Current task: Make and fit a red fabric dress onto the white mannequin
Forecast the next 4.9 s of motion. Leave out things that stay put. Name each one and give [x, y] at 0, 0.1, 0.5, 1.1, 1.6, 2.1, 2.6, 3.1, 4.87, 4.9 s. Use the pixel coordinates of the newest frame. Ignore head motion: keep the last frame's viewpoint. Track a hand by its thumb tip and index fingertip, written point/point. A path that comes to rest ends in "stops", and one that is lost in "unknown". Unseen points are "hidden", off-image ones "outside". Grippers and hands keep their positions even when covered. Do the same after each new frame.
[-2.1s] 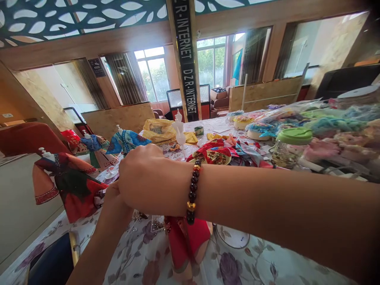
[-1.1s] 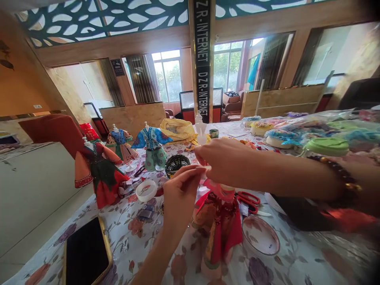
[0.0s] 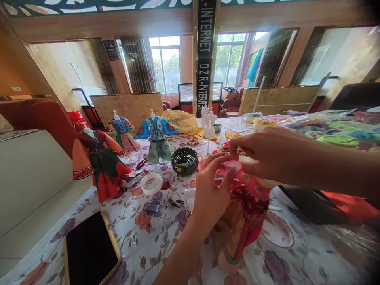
white mannequin in red dress: [246, 202] [248, 202] [252, 204] [261, 204] [265, 206] [268, 206] [270, 204] [268, 202] [253, 195] [253, 195]
pink fabric band with yellow trim: [249, 180] [249, 181] [250, 182] [255, 185] [254, 187] [256, 187] [259, 189] [258, 190] [262, 181] [262, 180]
left hand: [237, 169]/[240, 157] [239, 171]/[242, 158] [237, 178]/[244, 157] [244, 175]/[244, 157] [242, 175]/[245, 167] [245, 177]/[245, 174] [244, 182]/[254, 181] [244, 197]/[246, 188] [276, 207]/[278, 198] [276, 207]/[278, 198]
right hand: [238, 162]/[234, 159] [237, 162]/[234, 159] [239, 161]/[235, 160] [247, 161]/[243, 163] [243, 160]/[244, 162] [246, 161]/[244, 167] [250, 161]/[251, 172] [252, 163]/[251, 175] [242, 151]/[257, 166] [242, 152]/[258, 168]

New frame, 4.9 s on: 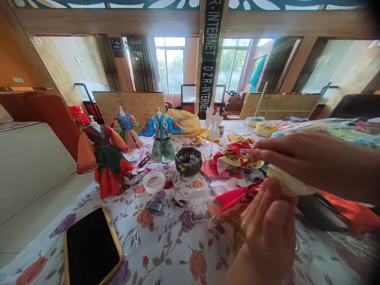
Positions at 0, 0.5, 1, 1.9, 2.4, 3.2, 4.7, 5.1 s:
white mannequin in red dress: [255, 198] [254, 197] [256, 200] [263, 204] [258, 202] [261, 213] [269, 209] [269, 209]
pink fabric band with yellow trim: [275, 182] [277, 181] [276, 184] [272, 192] [264, 188] [262, 191] [266, 186] [267, 187]
left hand: [289, 209]/[295, 200] [285, 208]/[293, 209] [293, 226]/[308, 223] [276, 206]/[247, 195] [264, 201]/[239, 188] [249, 176]/[233, 153] [253, 178]/[257, 159] [256, 179]/[259, 161]
right hand: [258, 152]/[272, 169] [262, 148]/[273, 168] [252, 155]/[258, 166] [251, 170]/[252, 172] [269, 154]/[252, 163] [258, 154]/[241, 139] [280, 168]/[279, 170] [272, 169]/[286, 171]

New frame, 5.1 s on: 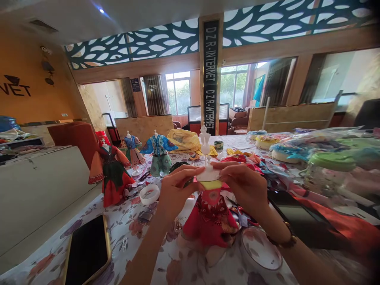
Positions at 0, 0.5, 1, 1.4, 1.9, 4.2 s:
white mannequin in red dress: [210, 207] [212, 206] [212, 209] [214, 209] [211, 203] [180, 207]
pink fabric band with yellow trim: [210, 190] [211, 188] [211, 191] [212, 190] [208, 187] [180, 208]
left hand: [206, 184]/[204, 170] [207, 186]/[203, 168] [208, 188]/[196, 158] [216, 177]/[208, 161] [210, 179]/[207, 165] [160, 206]/[173, 205]
right hand: [220, 176]/[219, 176] [222, 174]/[220, 172] [224, 177]/[222, 170] [224, 178]/[221, 168] [218, 174]/[217, 163] [190, 220]/[187, 231]

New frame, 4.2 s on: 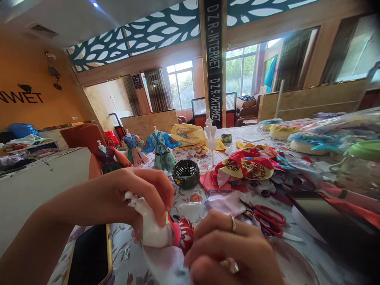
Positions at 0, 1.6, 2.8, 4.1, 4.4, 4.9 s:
white mannequin in red dress: [175, 234] [208, 233] [208, 230] hidden [210, 232] [212, 234]
pink fabric band with yellow trim: [175, 235] [209, 217] [206, 219] [201, 211] [204, 207] [206, 209]
left hand: [150, 229]/[164, 234] [200, 200]/[212, 188] [194, 201]/[205, 190] unknown
right hand: [188, 262]/[186, 274] [223, 193]/[221, 200] [217, 204]/[211, 207] [223, 208]/[223, 221] [220, 189]/[217, 198] [227, 193]/[231, 201]

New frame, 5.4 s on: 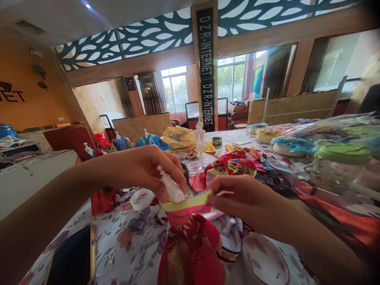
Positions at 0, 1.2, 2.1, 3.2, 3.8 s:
white mannequin in red dress: [186, 231] [191, 237] hidden [191, 238] [190, 237]
pink fabric band with yellow trim: [187, 209] [188, 220] [188, 225] [185, 220] [185, 217]
left hand: [171, 199]/[188, 197] [174, 208]/[198, 214] unknown
right hand: [206, 199]/[210, 208] [197, 191]/[199, 195] [184, 200]/[192, 193] [191, 192]/[200, 188] [198, 202]/[209, 198]

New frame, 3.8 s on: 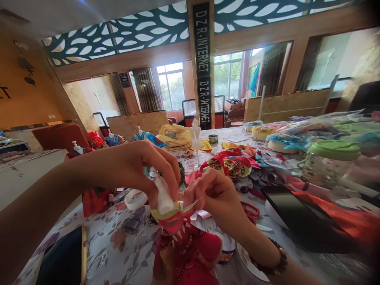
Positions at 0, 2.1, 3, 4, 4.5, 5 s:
white mannequin in red dress: [179, 239] [184, 244] [184, 240] [196, 231] [200, 226] [197, 234]
pink fabric band with yellow trim: [174, 219] [177, 221] [176, 216] [191, 201] [199, 192] [201, 197]
left hand: [164, 199]/[180, 205] [163, 202]/[180, 223] [166, 196]/[180, 212] [192, 183]/[201, 179] [205, 171]/[204, 163] [205, 173]/[202, 163]
right hand: [188, 203]/[200, 197] [186, 183]/[179, 189] [185, 211]/[185, 200] [196, 213]/[195, 210] [203, 202]/[196, 193] [198, 204]/[190, 199]

